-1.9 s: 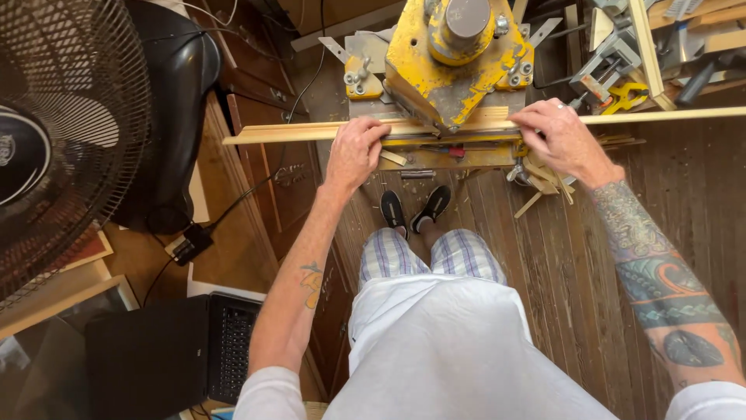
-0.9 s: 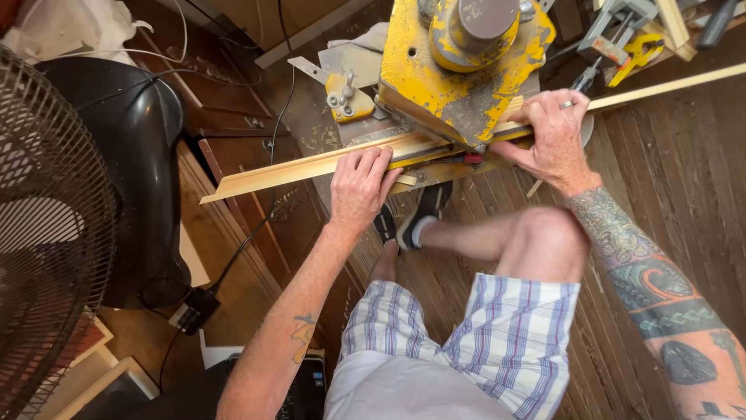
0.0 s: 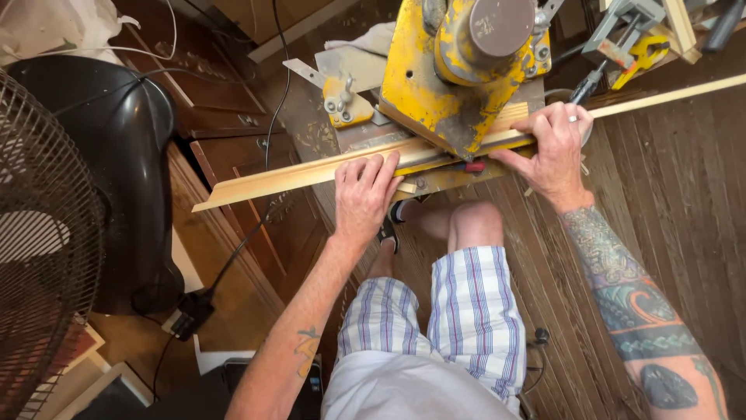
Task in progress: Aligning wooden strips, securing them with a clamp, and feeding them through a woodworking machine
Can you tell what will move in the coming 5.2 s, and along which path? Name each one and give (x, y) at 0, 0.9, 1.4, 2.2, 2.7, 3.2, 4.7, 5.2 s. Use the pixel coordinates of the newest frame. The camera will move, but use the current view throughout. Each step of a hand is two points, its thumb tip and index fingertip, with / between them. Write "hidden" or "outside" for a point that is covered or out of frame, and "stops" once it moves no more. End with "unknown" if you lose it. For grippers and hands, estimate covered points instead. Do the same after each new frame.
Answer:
long thin wooden strip: (495, 138) (507, 132) (506, 127) (532, 116) (511, 125) (523, 137) outside outside
right hand: (488, 155)/(518, 129) (490, 160)/(523, 136) (494, 154)/(523, 131) (495, 162)/(520, 137) (496, 155)/(526, 135) (493, 156)/(524, 131) outside outside

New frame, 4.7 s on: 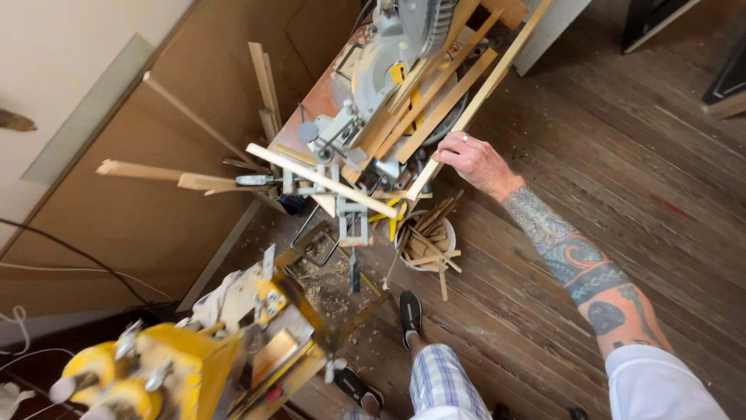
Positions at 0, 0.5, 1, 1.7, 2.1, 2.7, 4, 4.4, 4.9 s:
long thin wooden strip: (480, 98) (455, 67) (448, 76) (331, 208) (331, 208) (331, 208) hidden hidden hidden
small wooden offcut block: (232, 402) (232, 402) (232, 402) (232, 402) (222, 411) outside outside outside outside
right hand: (442, 152)/(444, 158) (436, 106)/(435, 110) (435, 113)/(421, 110) (319, 333)/(312, 332) outside outside outside outside outside

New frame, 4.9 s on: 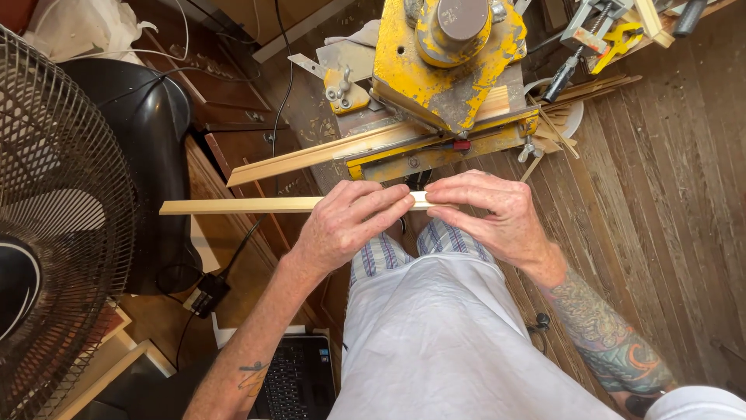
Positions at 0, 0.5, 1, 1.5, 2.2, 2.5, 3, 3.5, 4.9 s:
short thin wooden strip with mitered end: (294, 205) (283, 151) (297, 144) (281, 146) (299, 141) (298, 141) (299, 142) (301, 140) (305, 140)
small wooden offcut block: (418, 198) (380, 116) (371, 122) (363, 128) hidden hidden hidden hidden hidden
left hand: (393, 206)/(413, 199) (363, 129)/(370, 120) (368, 122)/(374, 119) (344, 134)/(348, 124) (371, 122)/(372, 121) (372, 119)/(374, 118) (373, 118)/(377, 114) (375, 119)/(379, 115) (387, 126)/(380, 121)
right hand: (430, 207)/(425, 199) (569, 74)/(543, 83) (539, 46)/(523, 75) (540, 75)/(538, 90) (539, 75)/(534, 85) (543, 69)/(544, 86) (544, 65)/(545, 88) (547, 50)/(546, 86) (543, 42)/(517, 78)

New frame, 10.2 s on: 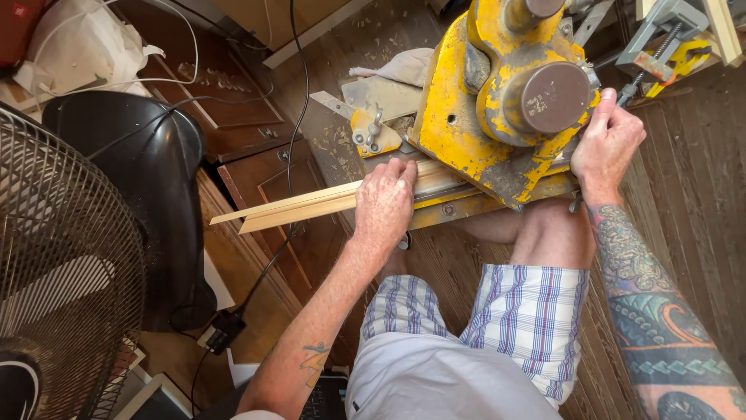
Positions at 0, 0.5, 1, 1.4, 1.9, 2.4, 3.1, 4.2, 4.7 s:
left hand: (408, 182)/(409, 168) (407, 183)/(411, 166) (411, 170)/(403, 182) (410, 171)/(410, 176) (417, 175)/(408, 180) (414, 174)/(404, 178) (415, 175)/(409, 180) (408, 184)/(411, 167) (410, 185)/(411, 168)
right hand: (612, 91)/(606, 138) (612, 91)/(581, 132) (612, 91)/(582, 133) (611, 92)/(591, 136) (611, 91)/(590, 136) (613, 91)/(572, 127) stops

